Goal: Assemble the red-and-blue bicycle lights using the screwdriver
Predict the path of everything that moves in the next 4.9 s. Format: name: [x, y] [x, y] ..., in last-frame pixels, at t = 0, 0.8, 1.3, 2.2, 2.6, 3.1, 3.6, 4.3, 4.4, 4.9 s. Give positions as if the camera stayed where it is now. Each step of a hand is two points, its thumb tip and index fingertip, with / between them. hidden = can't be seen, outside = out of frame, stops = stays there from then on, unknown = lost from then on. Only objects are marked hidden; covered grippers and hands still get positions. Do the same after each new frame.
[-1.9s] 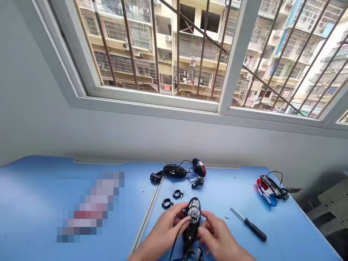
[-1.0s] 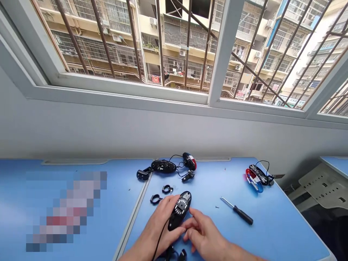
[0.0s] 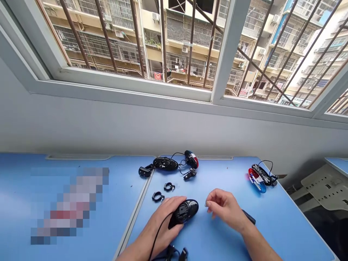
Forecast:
black-handled screwdriver: [247, 215] [247, 215] [247, 215] [247, 215] [247, 215] [244, 214] [242, 213] [206, 184] [207, 185] [203, 194]
tiny screw: [207, 206] [198, 208] [198, 207] [197, 206] hidden hidden hidden hidden hidden hidden
left hand: [174, 226]/[188, 201] [178, 227]/[192, 207] [176, 230]/[191, 209] [178, 227]/[191, 208] [178, 225]/[192, 205] stops
right hand: [207, 203]/[207, 206] [201, 207]/[197, 212] [199, 207]/[197, 213] [202, 206]/[196, 209] [198, 205]/[198, 209] [217, 191]/[214, 192] [247, 220]/[245, 215] [220, 174]/[216, 167] [218, 180]/[216, 168] [211, 194]/[210, 183]

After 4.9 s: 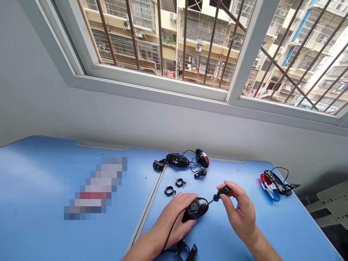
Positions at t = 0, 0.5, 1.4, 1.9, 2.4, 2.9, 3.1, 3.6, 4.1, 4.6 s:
black-handled screwdriver: [219, 194] [216, 197] [216, 196] [215, 197] [215, 198] [213, 200] stops
right hand: [224, 195]/[224, 183] [221, 197]/[219, 186] [219, 195]/[218, 185] [219, 196]/[220, 186] [222, 196]/[219, 188] [223, 200]/[213, 190] [222, 200]/[214, 193] [218, 199]/[218, 193] [220, 205]/[214, 194] [218, 203]/[215, 196]

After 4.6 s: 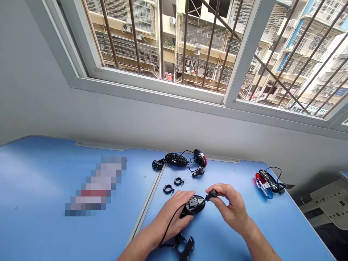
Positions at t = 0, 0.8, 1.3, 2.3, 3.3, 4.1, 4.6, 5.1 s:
right hand: [214, 198]/[211, 192] [220, 195]/[213, 187] [213, 194]/[214, 185] [213, 201]/[211, 198] [216, 199]/[215, 194] [216, 198]/[211, 189] [212, 195]/[209, 185] [218, 200]/[213, 192]

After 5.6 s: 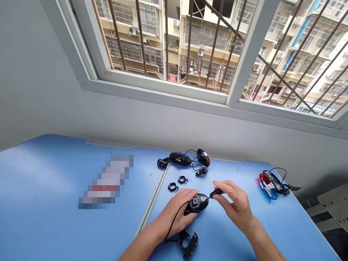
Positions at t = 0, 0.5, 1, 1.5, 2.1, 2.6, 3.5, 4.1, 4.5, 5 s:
black oval bicycle light with cable: [197, 204] [197, 204] [197, 204] [197, 203] [197, 204] [196, 204] [195, 203] [197, 209] [197, 213] [197, 215]
left hand: [191, 214]/[200, 196] [191, 213]/[201, 198] [191, 214]/[201, 196] [192, 215]/[201, 197] [191, 214]/[201, 198] [191, 214]/[200, 199] [190, 214]/[199, 196] [190, 230]/[202, 194] [188, 226]/[198, 205] [193, 228]/[202, 205]
right hand: [217, 195]/[214, 183] [221, 198]/[217, 191] [219, 195]/[213, 183] [221, 198]/[218, 192] [221, 195]/[213, 183] [219, 198]/[214, 191] [219, 188]/[221, 185] [216, 187]/[218, 185] [213, 191]/[214, 186] [222, 187]/[224, 176]

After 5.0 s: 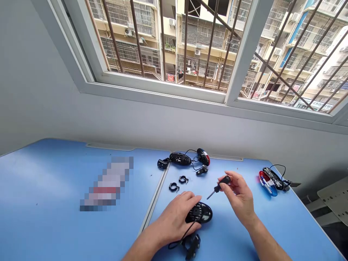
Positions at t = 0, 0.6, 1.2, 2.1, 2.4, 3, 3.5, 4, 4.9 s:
black-handled screwdriver: [219, 187] [217, 192] [217, 193] [215, 194] [214, 193] [215, 196] stops
left hand: [195, 226]/[204, 204] [194, 221]/[201, 209] [195, 219]/[200, 209] [194, 219]/[197, 212] [195, 220]/[197, 213] [199, 225]/[199, 214] [196, 217]/[198, 208] [196, 218]/[199, 208] [195, 220]/[198, 212]
right hand: [223, 186]/[224, 175] [222, 191]/[221, 182] [221, 192]/[221, 183] [219, 194]/[218, 184] [220, 196]/[217, 181] [219, 196]/[219, 187] [225, 195]/[217, 187] [224, 196]/[216, 188] [222, 197]/[214, 188]

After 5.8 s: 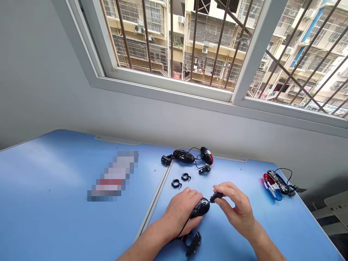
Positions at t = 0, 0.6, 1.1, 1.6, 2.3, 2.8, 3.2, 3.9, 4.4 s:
left hand: [195, 217]/[199, 209] [196, 217]/[201, 209] [199, 223]/[203, 205] [196, 216]/[200, 208] stops

